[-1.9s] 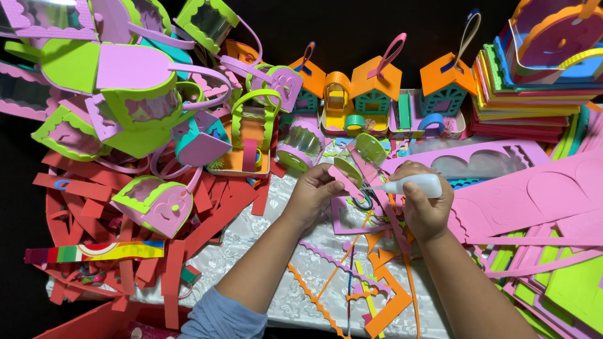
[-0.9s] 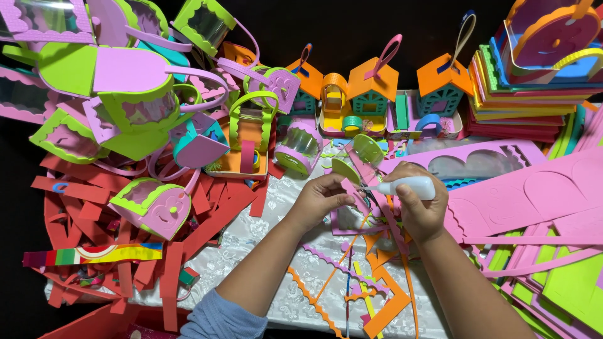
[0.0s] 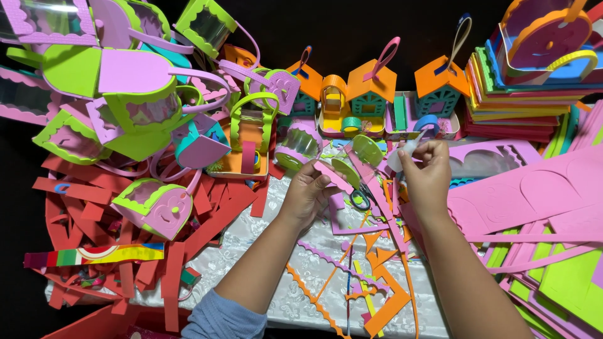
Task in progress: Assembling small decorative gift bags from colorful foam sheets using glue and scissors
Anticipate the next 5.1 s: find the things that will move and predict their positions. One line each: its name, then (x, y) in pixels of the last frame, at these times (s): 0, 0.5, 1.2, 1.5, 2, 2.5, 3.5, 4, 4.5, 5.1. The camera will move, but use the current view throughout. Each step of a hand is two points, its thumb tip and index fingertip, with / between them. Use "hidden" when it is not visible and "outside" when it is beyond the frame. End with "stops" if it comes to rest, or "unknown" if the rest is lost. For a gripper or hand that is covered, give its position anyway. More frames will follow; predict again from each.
short pink scalloped foam strip: (334, 177) (332, 173) (367, 159) (370, 150) (381, 160) (376, 179) (372, 183) (372, 180) (372, 180) (366, 185)
small green foam bag with clear window: (357, 161) (357, 161) (357, 161) (355, 163) (349, 164) (350, 169) stops
left hand: (331, 175)/(332, 169) (327, 172)/(329, 166) (352, 188)/(334, 157) (359, 188)/(346, 150) (338, 176)/(326, 147) (331, 171)/(341, 157) (335, 175)/(344, 157) (354, 208)/(342, 149) (348, 198)/(352, 162) (350, 201)/(356, 174)
right hand: (403, 154)/(420, 152) (368, 183)/(370, 185) (387, 165)/(391, 168) (389, 156)/(394, 160) (406, 162)/(405, 164) (398, 172)/(401, 172) (396, 176)/(399, 175) (396, 176)/(398, 174) (395, 174)/(396, 174) (389, 181)/(392, 179)

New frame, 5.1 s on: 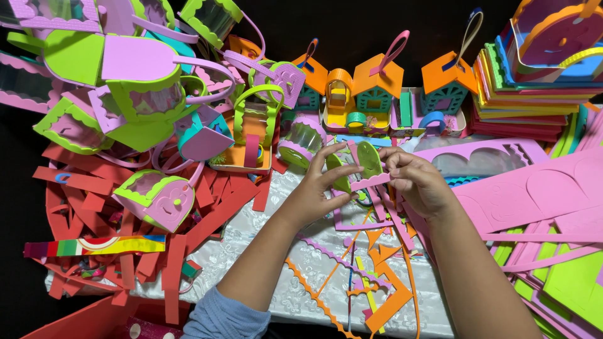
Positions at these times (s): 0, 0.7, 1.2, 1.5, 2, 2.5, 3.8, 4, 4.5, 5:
short pink scalloped foam strip: (371, 182) (369, 182) (368, 181) (366, 177) (366, 173) (364, 174) (356, 170) (356, 173) (354, 173) (362, 172)
left hand: (354, 197)/(362, 170) (359, 202)/(362, 172) (355, 191)/(361, 172) (351, 184)/(360, 168) (352, 180)/(360, 163) (350, 178)/(356, 162) (344, 172)/(352, 158) (346, 174)/(354, 159) (351, 178)/(358, 161) (360, 194)/(349, 148)
right hand: (395, 177)/(397, 176) (390, 176)/(392, 175) (389, 175)/(391, 174) (383, 171)/(386, 170) (383, 165)/(386, 166) (382, 167)/(385, 170) (372, 168)/(366, 164) (371, 171)/(364, 171) (366, 176)/(358, 172) (372, 173)/(366, 168)

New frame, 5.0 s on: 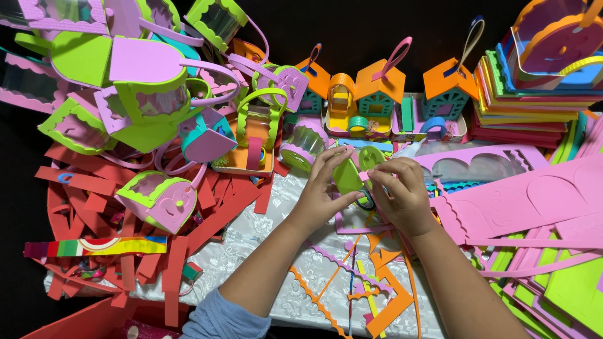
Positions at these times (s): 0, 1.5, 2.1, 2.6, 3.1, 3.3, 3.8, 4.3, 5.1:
white glue bottle: (406, 153) (406, 153) (406, 153) (406, 153) (403, 157) (409, 161) (411, 159) (413, 157) (425, 168)
short pink scalloped foam strip: (364, 175) (378, 149) (348, 189) (346, 197) (344, 193) (342, 191) (350, 193) (350, 187) (352, 187)
small green foam bag with clear window: (358, 169) (367, 174) (360, 206) (362, 207) (358, 188) (357, 185) (352, 173) (348, 167) (361, 189)
left hand: (361, 197)/(351, 151) (365, 206)/(356, 156) (355, 195)/(355, 189) (357, 205)/(359, 199) (356, 196)/(357, 191) (352, 194)/(352, 187) (358, 195)/(359, 191) (354, 189)/(354, 182) (356, 193)/(359, 181)
right hand: (374, 176)/(368, 171) (390, 168)/(394, 152) (375, 183)/(368, 165) (369, 185)/(362, 165) (391, 159)/(402, 151) (392, 160)/(409, 157) (397, 169)/(387, 149) (411, 159)/(432, 138) (423, 167)/(410, 164)

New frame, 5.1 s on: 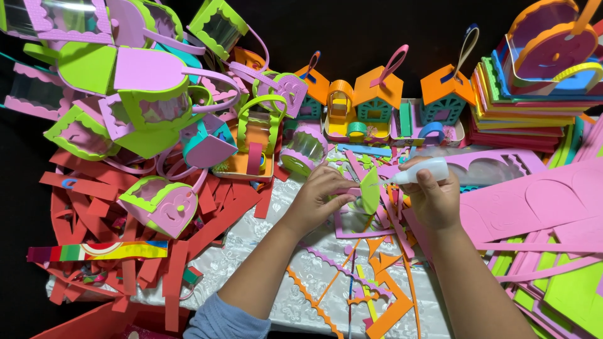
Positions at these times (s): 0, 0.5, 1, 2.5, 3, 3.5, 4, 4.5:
white glue bottle: (423, 172) (416, 177) (416, 178) (424, 165) (393, 163) (387, 167) (383, 171) (381, 174)
short pink scalloped foam strip: (351, 191) (352, 193) (353, 193) (352, 194) (353, 203) stops
left hand: (355, 198)/(358, 186) (355, 198)/(358, 186) (356, 199)/(360, 186) (357, 199)/(361, 188) (361, 210)/(359, 203) stops
right hand: (422, 171)/(409, 169) (407, 177)/(401, 176) (406, 176)/(399, 175) (423, 164)/(433, 156) (375, 190)/(367, 191) (372, 196)/(366, 200) (370, 199)/(366, 204) (371, 201)/(367, 206)

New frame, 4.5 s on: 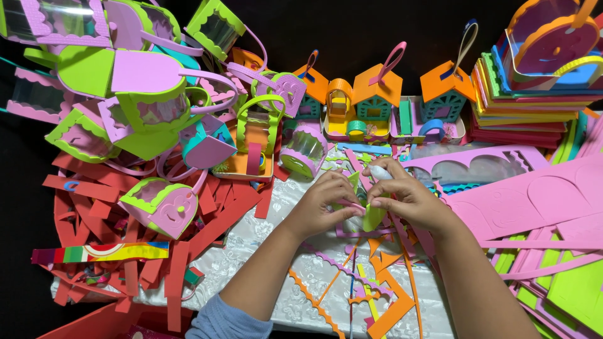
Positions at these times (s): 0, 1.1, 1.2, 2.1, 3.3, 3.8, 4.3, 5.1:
white glue bottle: (380, 173) (379, 175) (379, 175) (384, 164) (396, 155) (399, 151) stops
small green foam bag with clear window: (364, 203) (364, 204) (364, 204) (364, 201) (367, 182) stops
left hand: (364, 212)/(361, 207) (362, 214)/(362, 201) (361, 214)/(357, 201) (359, 211)/(364, 204) (355, 199)/(358, 185) (357, 199)/(358, 185) (355, 196)/(357, 185) (354, 193)/(353, 182)
right hand: (371, 200)/(367, 205) (370, 203)/(366, 207) (370, 203)/(366, 207) (366, 200)/(358, 184) (362, 212)/(368, 150) (366, 206)/(372, 150) (366, 205)/(373, 151) (363, 199)/(370, 150)

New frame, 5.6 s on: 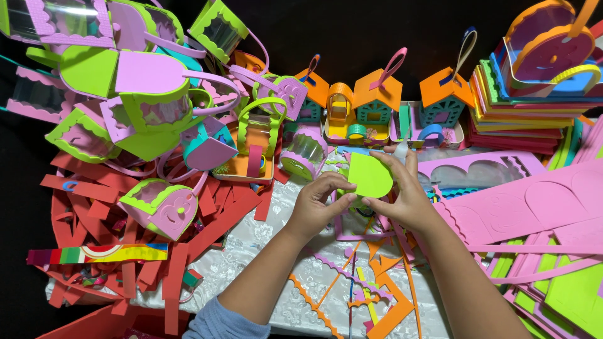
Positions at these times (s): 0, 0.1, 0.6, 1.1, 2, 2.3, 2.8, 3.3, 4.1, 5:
white glue bottle: (401, 153) (401, 154) (401, 153) (400, 153) (394, 154) (393, 154) (396, 153) (393, 156) (390, 156) (388, 158)
short pink scalloped foam strip: hidden hidden hidden (346, 205) (346, 212) (345, 212) (350, 209) (342, 190) (355, 183) (350, 184)
small green foam bag with clear window: (367, 182) (367, 181) (367, 181) (365, 183) (362, 188) (361, 188) (365, 190) (357, 177) (349, 179) (347, 175)
left hand: (353, 196)/(353, 185) (353, 196)/(352, 185) (353, 195)/(353, 184) (347, 189)/(348, 180) (358, 197)/(359, 184) (357, 194)/(358, 183) (351, 187)/(360, 177) (326, 172)/(339, 158) (350, 187)/(341, 154) (348, 183)/(338, 164)
right hand: (362, 202)/(369, 155) (361, 202)/(371, 153) (362, 199)/(371, 156) (362, 198)/(373, 156) (357, 201)/(365, 160) (356, 201)/(364, 161) (363, 201)/(369, 160) (364, 200)/(373, 151) (365, 190)/(368, 158) (364, 189)/(365, 158)

